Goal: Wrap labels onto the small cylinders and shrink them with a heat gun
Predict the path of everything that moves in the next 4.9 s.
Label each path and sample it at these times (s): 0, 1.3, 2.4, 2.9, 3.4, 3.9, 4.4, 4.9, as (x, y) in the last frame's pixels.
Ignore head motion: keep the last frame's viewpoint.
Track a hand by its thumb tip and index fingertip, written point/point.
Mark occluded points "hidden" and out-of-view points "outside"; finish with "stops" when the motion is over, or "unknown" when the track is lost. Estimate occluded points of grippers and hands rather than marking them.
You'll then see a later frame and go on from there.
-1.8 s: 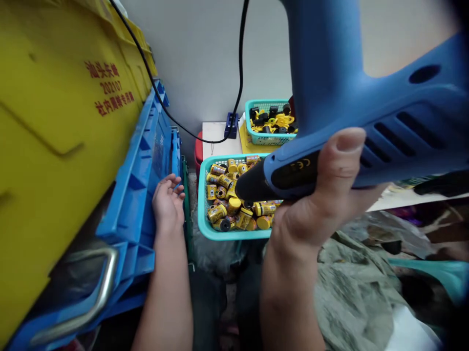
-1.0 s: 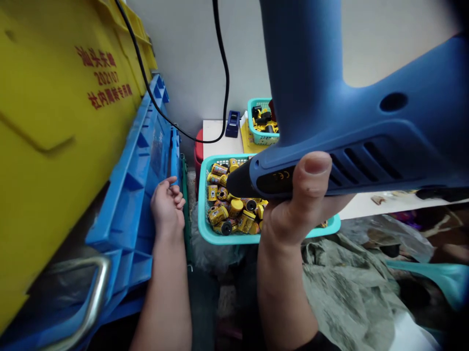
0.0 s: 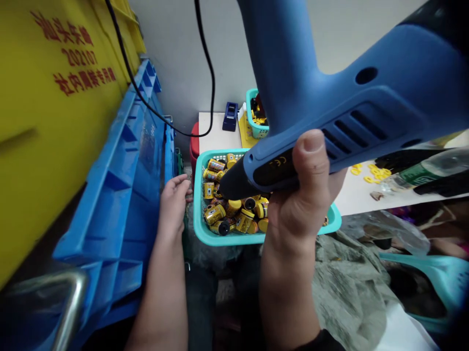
blue heat gun: (319, 109) (309, 115) (304, 117) (309, 122) (313, 126) (310, 127) hidden hidden
small yellow labeled cylinder: (214, 214) (214, 214) (214, 214) (214, 214) (206, 214) (206, 198) (210, 195) (210, 195)
left hand: (191, 182)/(188, 177) (190, 178)/(188, 172) (186, 179)/(185, 173) (189, 178)/(189, 177) (208, 220)/(211, 209) (206, 204)/(208, 190) (178, 188)/(181, 173) (178, 187)/(179, 173)
right hand: (307, 139)/(334, 101) (298, 138)/(336, 101) (304, 144)/(313, 113) unknown

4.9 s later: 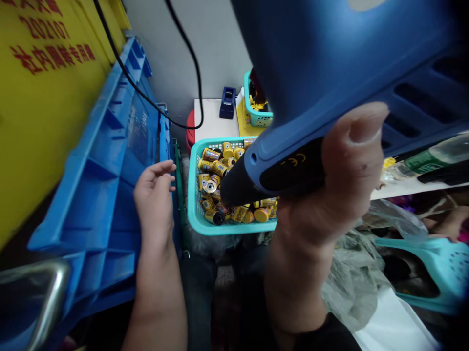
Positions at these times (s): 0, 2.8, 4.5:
blue heat gun: hidden (376, 96) (360, 86)
left hand: (171, 178)/(171, 163) (211, 200)/(210, 190) (161, 169)/(152, 171)

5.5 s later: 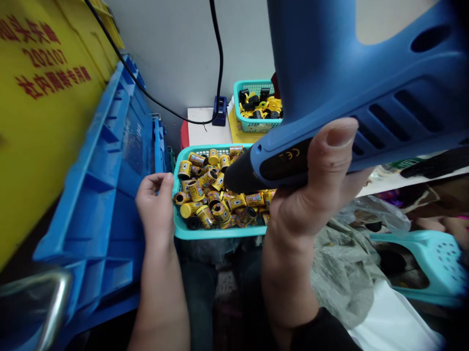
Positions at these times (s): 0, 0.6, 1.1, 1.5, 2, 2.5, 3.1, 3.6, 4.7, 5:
blue heat gun: (344, 98) (359, 92) (356, 96) (330, 97) (338, 93) (325, 91) (355, 104) (346, 103) (351, 107) (345, 105)
right hand: (339, 129)/(404, 74) (337, 129)/(407, 91) (331, 130)/(401, 98) (313, 131)/(345, 91) (304, 133)/(347, 100) (281, 118)/(348, 97) (309, 127)/(394, 126) (308, 127)/(384, 120) (300, 128)/(379, 128) (293, 127)/(367, 126)

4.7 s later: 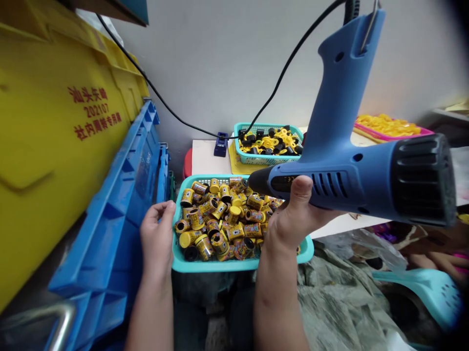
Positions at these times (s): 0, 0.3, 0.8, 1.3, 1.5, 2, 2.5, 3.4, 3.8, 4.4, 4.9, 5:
blue heat gun: (333, 164) (329, 163) (332, 161) (348, 166) (335, 164) (345, 164) (315, 176) (341, 167) (322, 170) (323, 167) (332, 176) (333, 172)
left hand: (176, 203)/(172, 206) (176, 203)/(172, 206) (177, 203)/(173, 205) (176, 204)/(173, 206) (177, 204)/(173, 206) (177, 205)/(173, 206) (177, 205)/(173, 207) (226, 225)/(225, 204) (192, 205)/(192, 199) (174, 207)/(172, 201) (181, 202)/(184, 197) (216, 212)/(220, 207)
right hand: (298, 177)/(356, 178) (293, 177)/(348, 176) (297, 177)/(358, 174) (336, 192)/(379, 166) (326, 194)/(363, 165) (350, 192)/(387, 158) (331, 204)/(349, 158) (363, 184)/(358, 159) (353, 180)/(327, 152) (339, 183)/(347, 146) (351, 190)/(371, 169) (338, 188)/(374, 165)

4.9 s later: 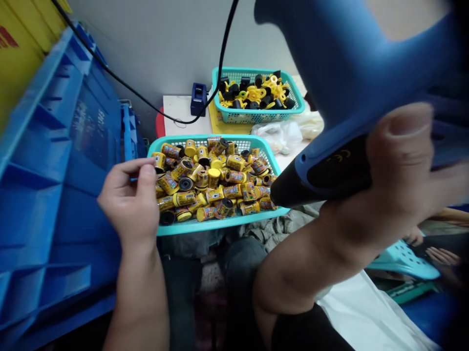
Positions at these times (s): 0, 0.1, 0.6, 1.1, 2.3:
blue heat gun: (377, 93) (378, 86) (419, 98) (427, 97) hidden
left hand: (146, 168)/(150, 160) (195, 176)/(200, 171) (229, 202)/(226, 202) (207, 183)/(208, 183) (184, 173)/(184, 171)

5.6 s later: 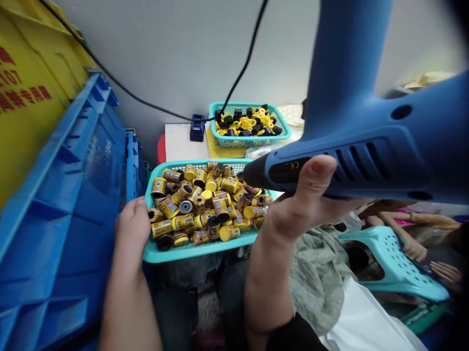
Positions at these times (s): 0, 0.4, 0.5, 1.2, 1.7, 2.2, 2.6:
blue heat gun: (352, 132) (358, 133) (377, 132) (351, 137) (362, 139) (329, 139) (325, 134)
right hand: (324, 161)/(392, 143) (350, 156)/(409, 157) (366, 158)/(432, 161) (348, 156)/(393, 143) (376, 155)/(393, 136) (335, 157)/(346, 136) (341, 152)/(338, 133)

